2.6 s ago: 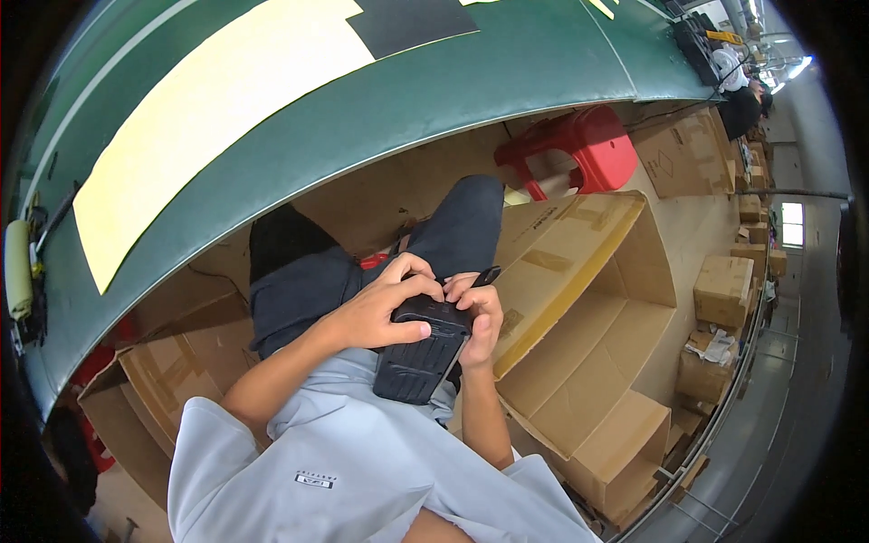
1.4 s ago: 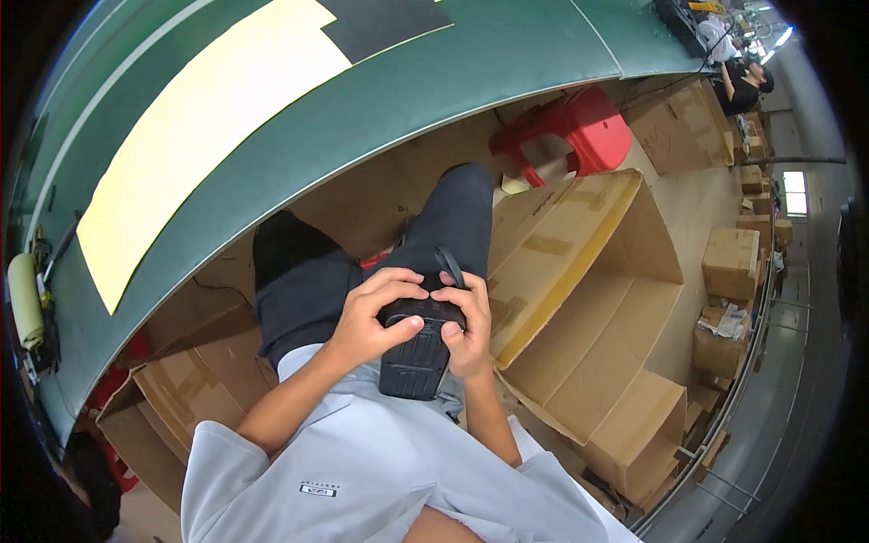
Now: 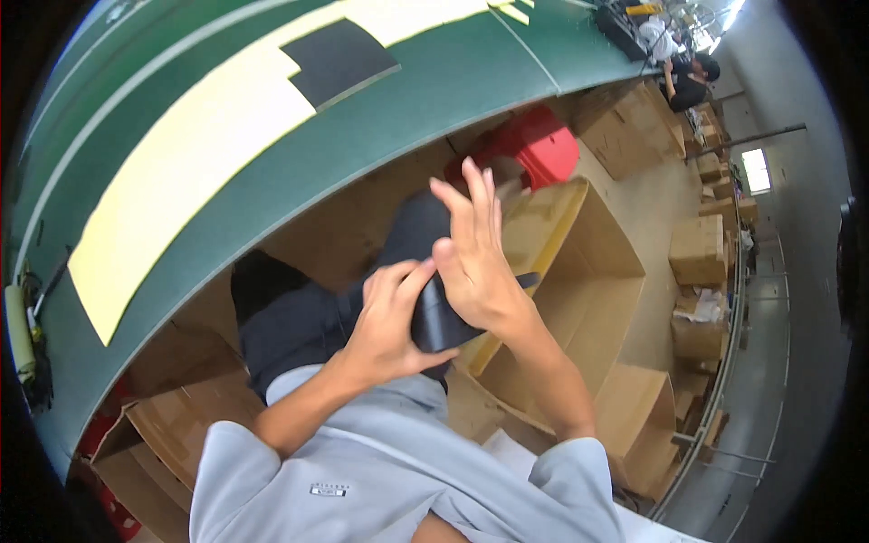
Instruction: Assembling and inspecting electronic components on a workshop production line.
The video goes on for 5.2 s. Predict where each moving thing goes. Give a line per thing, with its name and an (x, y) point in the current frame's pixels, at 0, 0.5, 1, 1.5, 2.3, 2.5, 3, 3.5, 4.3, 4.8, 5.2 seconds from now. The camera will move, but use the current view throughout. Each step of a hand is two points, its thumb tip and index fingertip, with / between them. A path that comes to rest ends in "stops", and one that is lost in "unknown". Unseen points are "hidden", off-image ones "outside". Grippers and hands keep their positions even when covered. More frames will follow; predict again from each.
black portable speaker: (443, 312) (384, 341) (399, 347) (396, 346) (411, 381) (367, 321) (154, 21) (141, 5) outside outside outside
black portable speaker: hidden hidden hidden hidden hidden hidden hidden hidden (456, 344) (488, 331) (526, 376)
left hand: (441, 352)/(416, 262) (407, 379)/(383, 315) (402, 383)/(392, 326) (402, 377)/(392, 321) (432, 385)/(426, 306) (375, 369)/(390, 256) (190, 7)/outside outside (385, 203)/(366, 158) (390, 277)/(386, 244) (408, 379)/(439, 335)
right hand: (483, 255)/(480, 172) (449, 327)/(402, 305) (444, 345)/(405, 324) (442, 336)/(407, 317) (369, 344)/(354, 266) (511, 308)/(473, 253) (446, 293)/(442, 289) (527, 298)/(512, 301) (438, 331)/(442, 318) (478, 338)/(494, 309) (576, 339)/(539, 330)

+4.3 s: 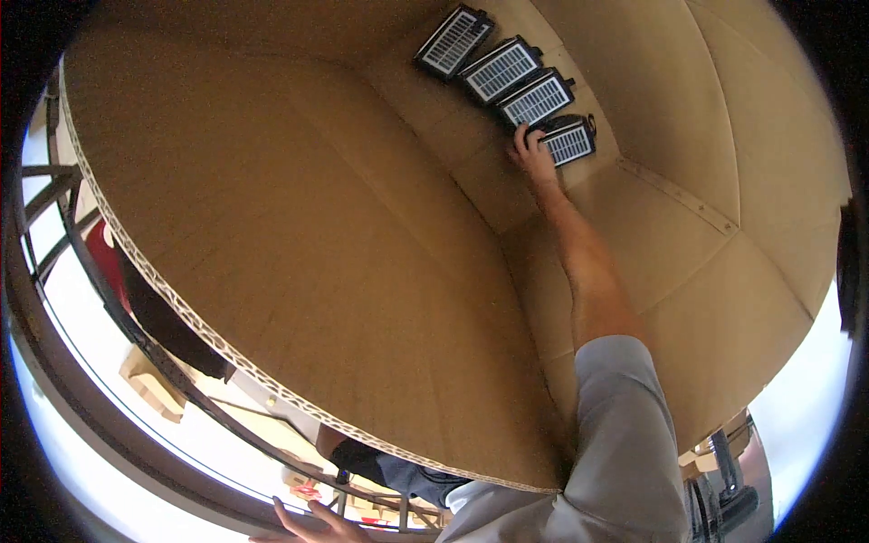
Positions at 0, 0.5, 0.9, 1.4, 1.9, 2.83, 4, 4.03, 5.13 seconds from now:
black portable speaker: (565, 141) (574, 256) outside (467, 499) (469, 510) (472, 514) (473, 518) (471, 519) (466, 527)
left hand: (308, 498)/(270, 499) (384, 514)/(350, 502) (483, 532)/outside (484, 509)/(419, 492) (488, 503)/(424, 496) (486, 511)/(442, 501) (480, 521)/(449, 509) (478, 522)/(449, 512) (472, 537)/(450, 516)
right hand: (531, 153)/(518, 135) (568, 288)/(544, 202) outside/(558, 537) (459, 495)/(434, 471) (477, 515)/(431, 491) (466, 524)/(450, 495) (476, 526)/(459, 499) (478, 526)/(459, 501) (473, 534)/(455, 510)

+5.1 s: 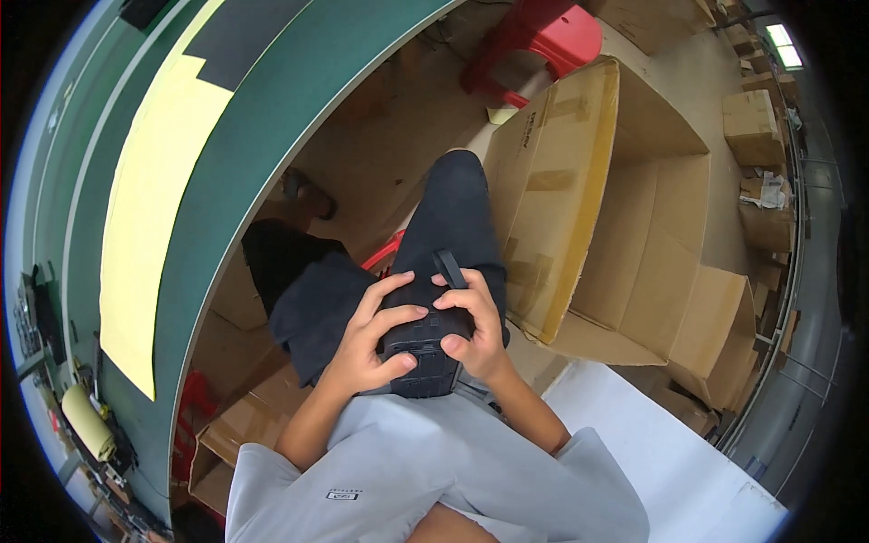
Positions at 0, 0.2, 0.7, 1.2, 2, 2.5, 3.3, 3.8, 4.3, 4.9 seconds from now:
black portable speaker: (425, 339) (423, 340) (421, 342) (426, 338) (415, 347) (408, 339) (416, 339) (453, 318) (456, 322) (447, 341)
left hand: (416, 363)/(421, 311) (418, 356)/(419, 307) (416, 354)/(415, 307) (421, 345)/(421, 300) (406, 349)/(411, 310) (394, 324)/(398, 291) (408, 335)/(408, 297) (455, 357)/(418, 285) (459, 367)/(434, 293) (452, 373)/(446, 307)
right hand: (438, 345)/(438, 302) (437, 342)/(433, 304) (432, 342)/(435, 303) (464, 318)/(448, 292) (450, 326)/(428, 300) (431, 296)/(413, 282) (455, 314)/(428, 291) (578, 273)/(558, 168) (542, 229)/(494, 201) (471, 349)/(463, 303)

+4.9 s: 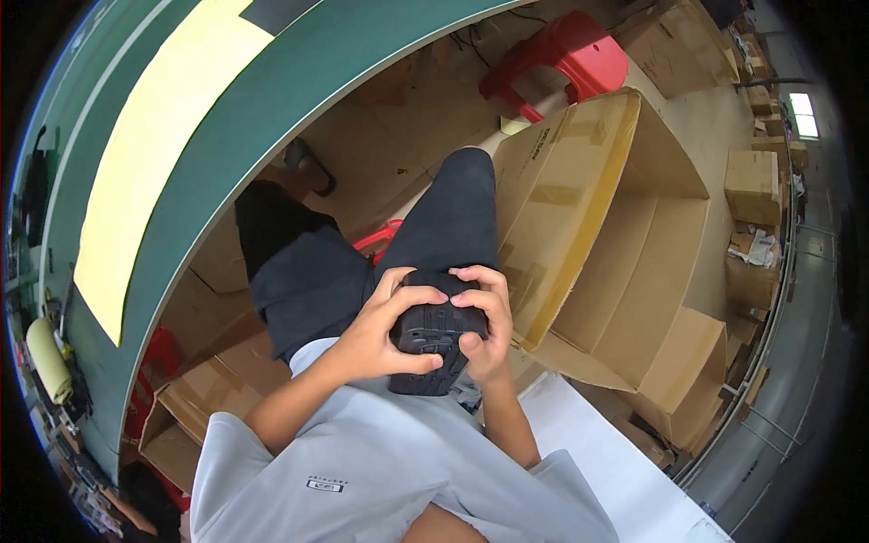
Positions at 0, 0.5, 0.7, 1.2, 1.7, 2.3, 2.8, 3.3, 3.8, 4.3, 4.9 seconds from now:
black portable speaker: (434, 333) (434, 328) (434, 325) (446, 328) (158, 267) outside outside stops
left hand: (435, 366)/(441, 298) (438, 359)/(446, 293) (438, 356)/(445, 293) (456, 355)/(450, 261) (169, 330)/(126, 130) outside (204, 56)/(201, 21) (214, 128)/(211, 84) (243, 122)/(234, 84) (248, 100)/(251, 80) (243, 120)/(255, 101)
right hand: (461, 343)/(458, 297) (467, 334)/(459, 291) (471, 330)/(460, 297) (454, 309)/(475, 221) (493, 237)/(466, 196) (448, 286)/(448, 265) (300, 44)/(289, 28) outside outside (63, 150)/(65, 138) (89, 141)/(96, 131)

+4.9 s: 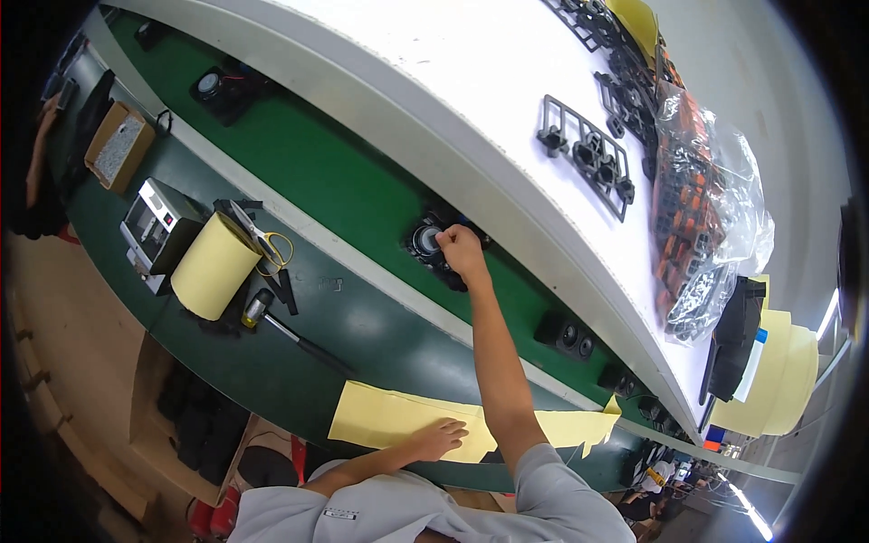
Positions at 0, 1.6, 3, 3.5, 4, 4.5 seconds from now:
black speaker with two-part housing: (443, 246) (443, 246) (491, 392) (477, 385) (470, 379) (469, 376)
left hand: (451, 448)/(458, 441) (455, 251)/(456, 245) (462, 366)/(470, 359) (452, 359)/(456, 332) stops
right hand: (439, 236)/(446, 243) (456, 421)/(453, 423) (510, 384)/(503, 370) (483, 373)/(508, 357) (462, 372)/(492, 356) (453, 371)/(487, 353)

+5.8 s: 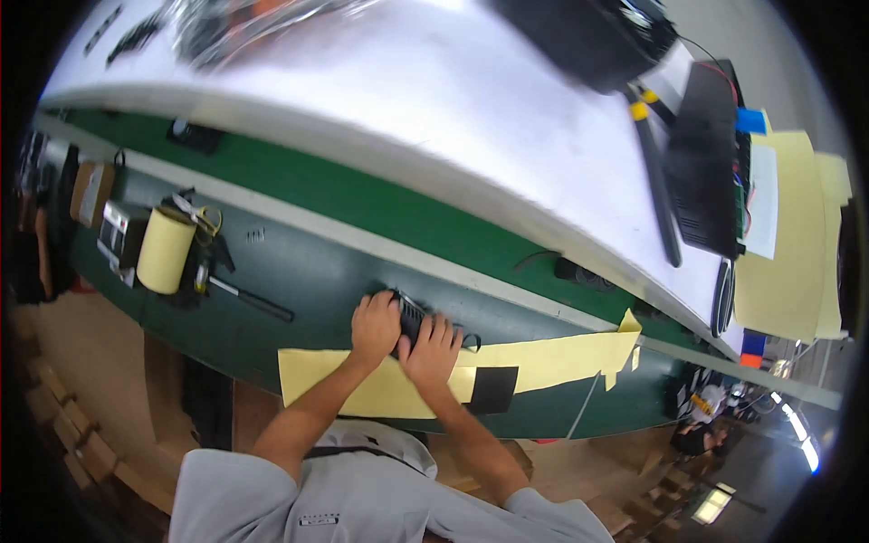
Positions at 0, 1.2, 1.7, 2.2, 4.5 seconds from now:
black speaker with two-part housing: (410, 323) (427, 333) (506, 204) (513, 235) (513, 235)
left hand: (395, 301)/(390, 299) (383, 290)/(380, 290) (290, 392)/(281, 382) (388, 381)/(394, 370) (258, 151)/(259, 135)
right hand: (404, 335)/(428, 314) (411, 333)/(417, 292) (485, 212)/(505, 184) (467, 353)/(479, 333) (446, 431)/(449, 429)

